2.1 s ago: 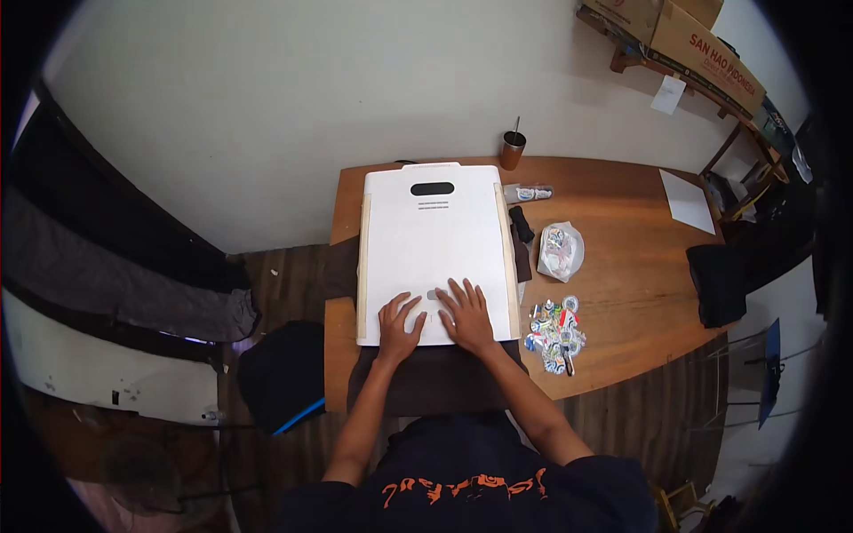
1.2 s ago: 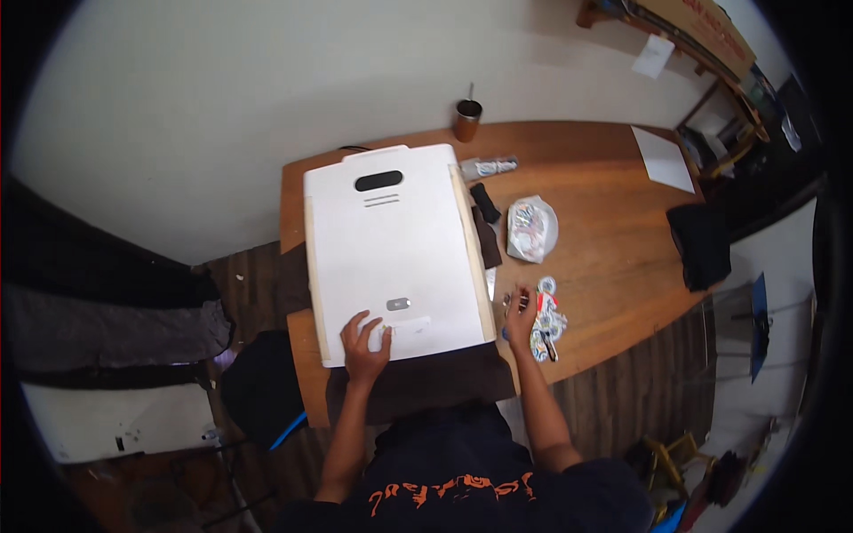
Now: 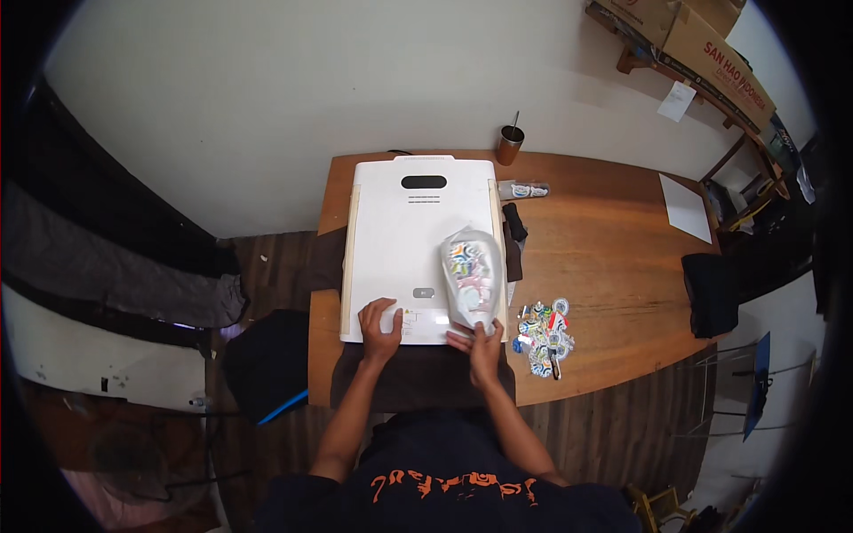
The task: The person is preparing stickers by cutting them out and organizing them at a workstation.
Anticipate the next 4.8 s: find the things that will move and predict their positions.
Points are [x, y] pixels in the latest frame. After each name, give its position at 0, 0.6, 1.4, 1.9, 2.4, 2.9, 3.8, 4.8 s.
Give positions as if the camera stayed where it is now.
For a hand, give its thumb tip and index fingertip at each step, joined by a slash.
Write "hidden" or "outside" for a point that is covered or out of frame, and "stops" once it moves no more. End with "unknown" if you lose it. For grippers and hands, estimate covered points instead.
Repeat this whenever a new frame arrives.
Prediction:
black thread snips: [554, 364] [554, 364] [554, 364] [546, 361] [543, 369] [534, 365] [532, 355] [530, 354]
right hand: [475, 322]/[481, 315] [474, 357]/[469, 353] [512, 345]/[512, 342] [532, 366]/[543, 358] [528, 367]/[543, 358] [517, 363]/[530, 356] [517, 345]/[526, 346] [513, 345]/[526, 345]

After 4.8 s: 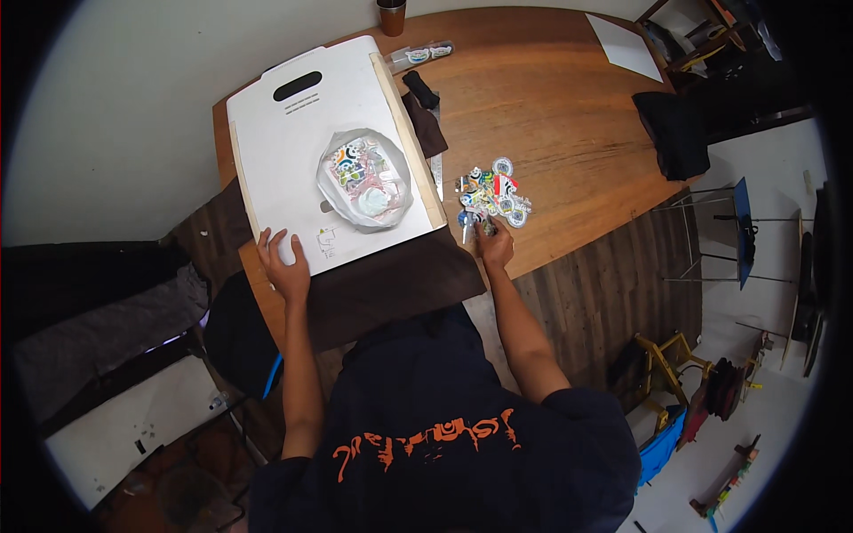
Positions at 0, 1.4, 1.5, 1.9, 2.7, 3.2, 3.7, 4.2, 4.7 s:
clear plastic bag of stickers: [364, 179] [364, 179] [364, 179] [364, 179] [364, 179] [364, 179] [381, 183] [375, 181] [375, 181]
black thread snips: [488, 228] [476, 222] [471, 222] [473, 216] [464, 210] [443, 196] [443, 202] [432, 212] [441, 203]
small red and white sticker: hidden hidden hidden hidden [447, 197] [366, 227] [381, 226] [399, 216] [405, 211]
left hand: [288, 233]/[280, 228] [286, 236]/[278, 230] [287, 235]/[279, 230] [290, 236]/[283, 230] [400, 237]/[390, 215] [364, 225]/[353, 212] [371, 232]/[368, 219] [387, 225]/[380, 210] [394, 224]/[391, 210]
right hand: [471, 220]/[485, 217] [462, 217]/[466, 208] [459, 218]/[463, 207] [458, 215]/[465, 212] [438, 204]/[438, 189] [413, 196]/[424, 178] [420, 204]/[431, 192] [399, 219]/[395, 213] [406, 219]/[410, 216]

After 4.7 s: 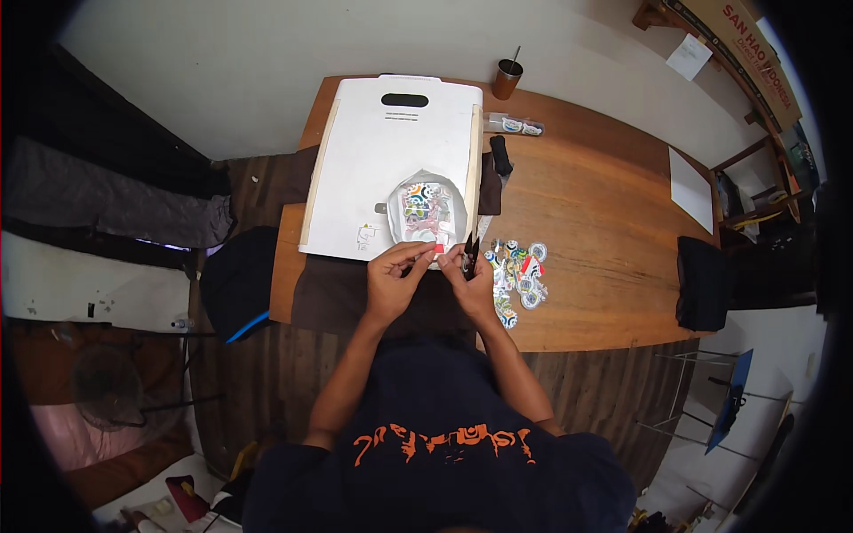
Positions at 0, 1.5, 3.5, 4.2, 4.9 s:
black thread snips: [471, 256] [444, 265] stops
right hand: [435, 256]/[439, 255] [449, 269]/[427, 277] [448, 270]/[427, 278] unknown

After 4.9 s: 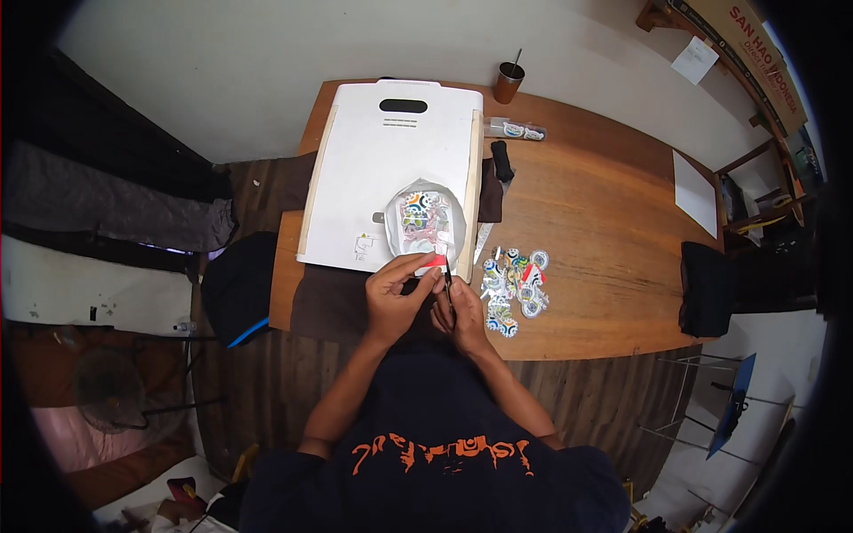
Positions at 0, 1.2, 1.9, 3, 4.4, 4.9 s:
black thread snips: [448, 280] hidden [444, 277] [443, 276] [474, 273] [471, 275]

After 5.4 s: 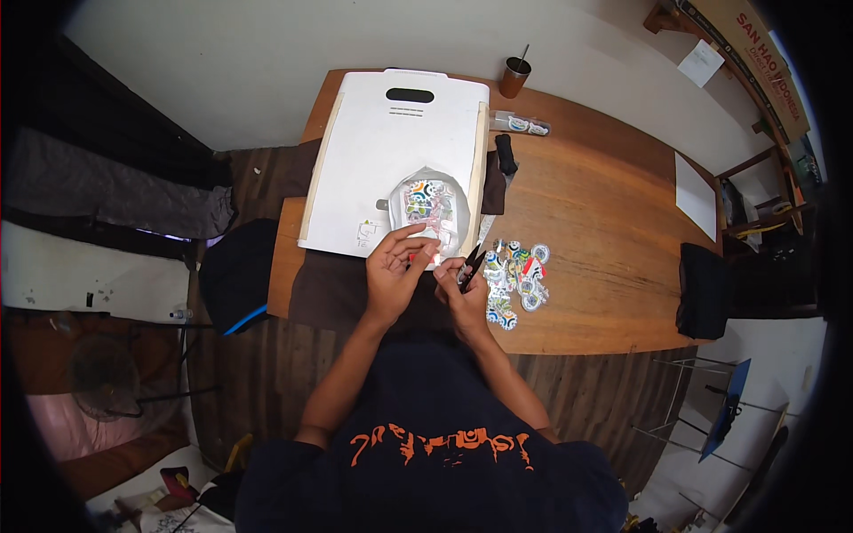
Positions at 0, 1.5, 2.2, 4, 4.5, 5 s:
black thread snips: [472, 266] [478, 263] [454, 266] [442, 269] [442, 267] hidden
left hand: [426, 247]/[418, 221] [430, 260]/[434, 246] [424, 254]/[427, 239] [422, 250]/[422, 230] stops
right hand: [431, 266]/[433, 268] [441, 262]/[442, 265] [457, 264]/[435, 265] [446, 272]/[427, 286] [446, 271]/[427, 285] unknown

